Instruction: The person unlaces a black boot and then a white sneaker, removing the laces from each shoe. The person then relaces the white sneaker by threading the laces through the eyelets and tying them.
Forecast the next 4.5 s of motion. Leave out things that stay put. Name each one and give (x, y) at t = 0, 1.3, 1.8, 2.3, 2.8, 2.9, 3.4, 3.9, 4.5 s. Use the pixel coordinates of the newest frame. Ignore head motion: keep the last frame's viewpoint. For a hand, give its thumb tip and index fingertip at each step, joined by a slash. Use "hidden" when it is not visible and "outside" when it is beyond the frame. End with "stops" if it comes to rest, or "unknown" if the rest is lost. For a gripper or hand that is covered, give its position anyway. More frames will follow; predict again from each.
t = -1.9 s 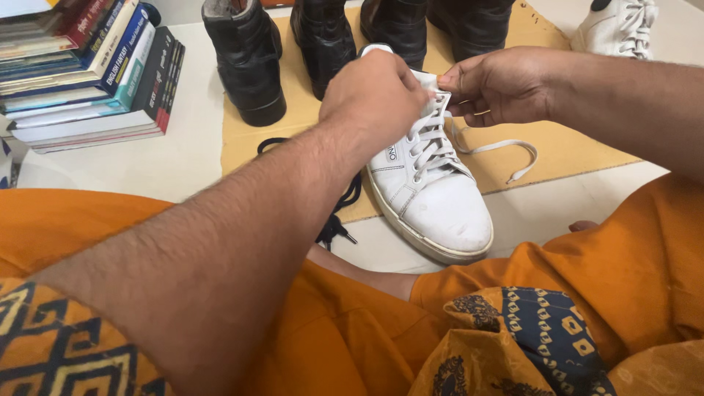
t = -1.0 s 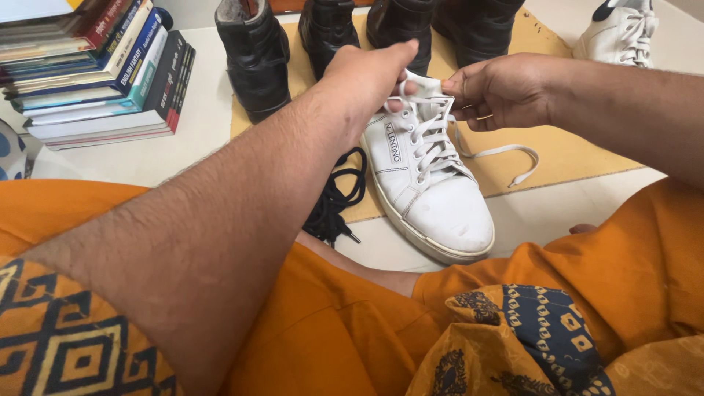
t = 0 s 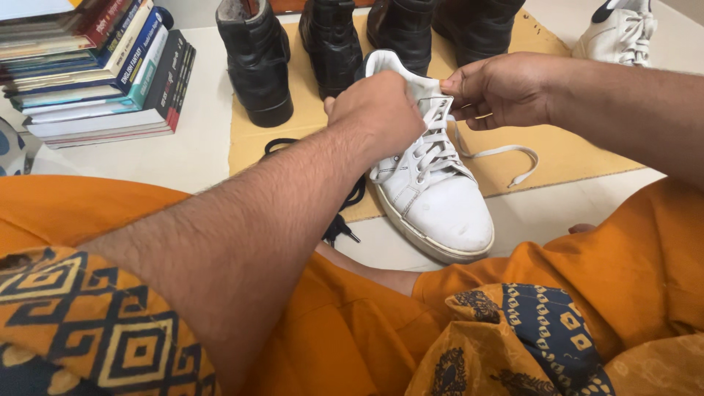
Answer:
left hand: (421, 110)/(404, 108) (321, 141)/(315, 133) (414, 102)/(405, 87) (426, 117)/(419, 107) (406, 103)/(392, 93) (421, 104)/(412, 97) (411, 95)/(407, 97) (413, 96)/(397, 85) (401, 104)/(386, 95)

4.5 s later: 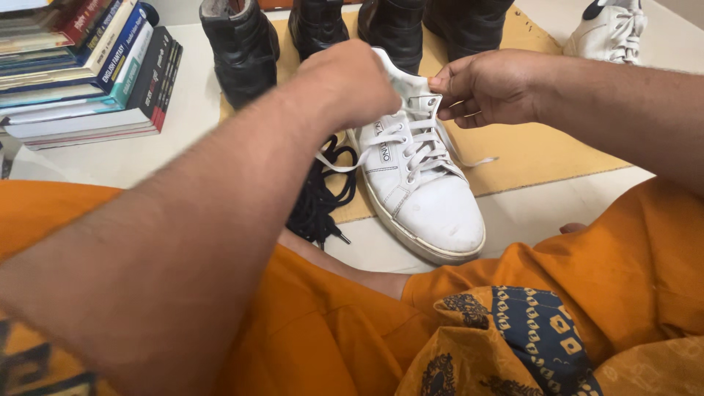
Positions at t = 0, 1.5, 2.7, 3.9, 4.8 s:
left hand: (392, 105)/(377, 96) (411, 110)/(397, 98) (403, 111)/(392, 100) (347, 157)/(340, 154) (384, 103)/(370, 111)
right hand: (439, 93)/(437, 88) (437, 92)/(436, 87) (438, 94)/(436, 87) (437, 92)/(436, 90) (420, 96)/(423, 94)

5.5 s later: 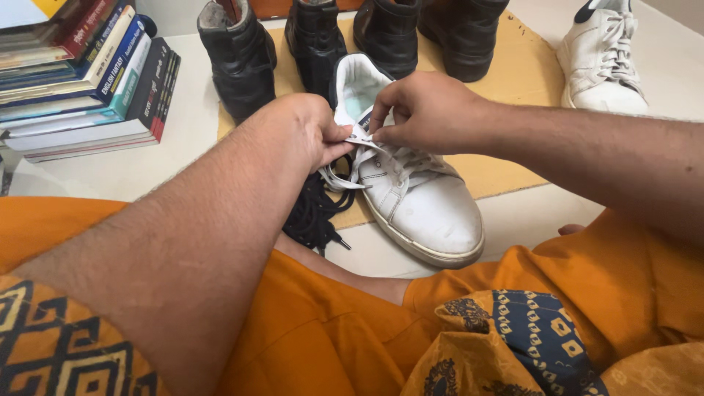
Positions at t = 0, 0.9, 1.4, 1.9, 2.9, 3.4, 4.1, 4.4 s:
left hand: (349, 128)/(350, 123) (352, 125)/(347, 111) (354, 126)/(349, 110) (352, 125)/(350, 104) stops
right hand: (382, 143)/(380, 134) (397, 111)/(398, 114) (404, 117)/(407, 116) (410, 107)/(411, 105) (413, 105)/(415, 98) (401, 122)/(406, 117) (394, 124)/(394, 121) (393, 127)/(403, 126)

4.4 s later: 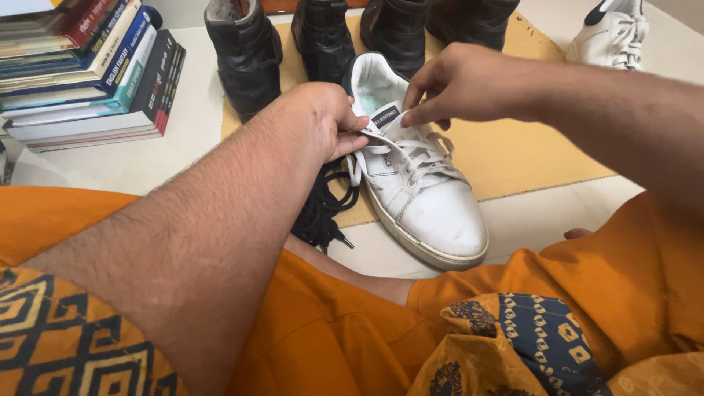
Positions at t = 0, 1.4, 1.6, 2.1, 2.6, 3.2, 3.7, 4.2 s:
white shoelace: (417, 154) (424, 148) (425, 147) (424, 151) (428, 145) (429, 146) (427, 153) (431, 148)
right hand: (403, 126)/(413, 126) (441, 124)/(451, 123) (425, 113)/(434, 113) (416, 131)/(424, 128) (429, 108)/(432, 104) (443, 121)/(446, 117) (406, 141)/(406, 135) (439, 114)/(440, 113)

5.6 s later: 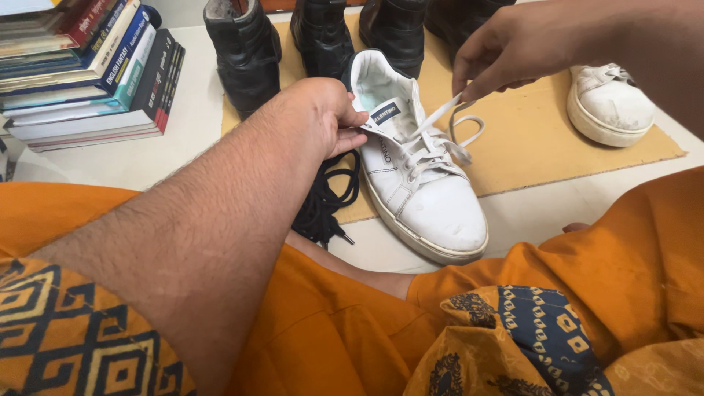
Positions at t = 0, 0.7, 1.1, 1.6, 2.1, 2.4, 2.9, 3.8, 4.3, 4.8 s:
white shoelace: (435, 141) (432, 153) (439, 153) (439, 154) (437, 153) (439, 154) (433, 150) stops
left hand: (361, 117)/(359, 98) (396, 107)/(367, 77) (423, 125)/(417, 122) (424, 133)/(422, 133) (424, 134)/(406, 120) (426, 134)/(409, 127) (402, 130)/(376, 112) (413, 102)/(406, 93) (418, 109)/(394, 75) (410, 115)/(395, 98)
right hand: (464, 101)/(468, 95) (412, 112)/(441, 114) (446, 101)/(444, 105) stops

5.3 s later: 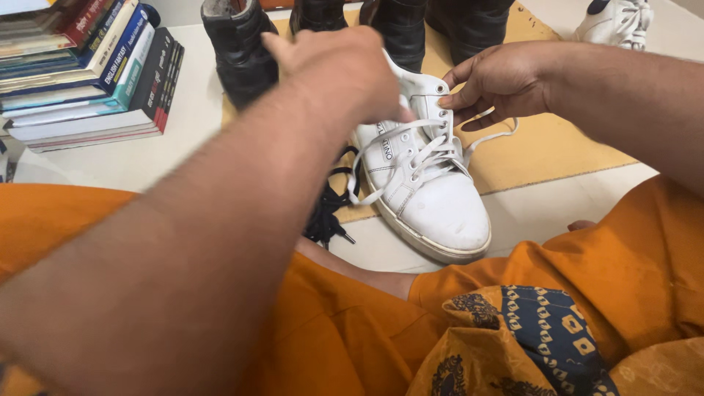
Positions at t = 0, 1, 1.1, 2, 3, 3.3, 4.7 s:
white shoelace: (425, 152) (421, 151) (421, 151) (429, 153) (440, 158) (441, 160) (419, 156)
left hand: (407, 119)/(358, 67) (375, 129)/(347, 85) (370, 140)/(338, 97) (415, 116)/(388, 88) (432, 133)/(420, 116) (432, 134)/(421, 116) (384, 151)/(371, 144)

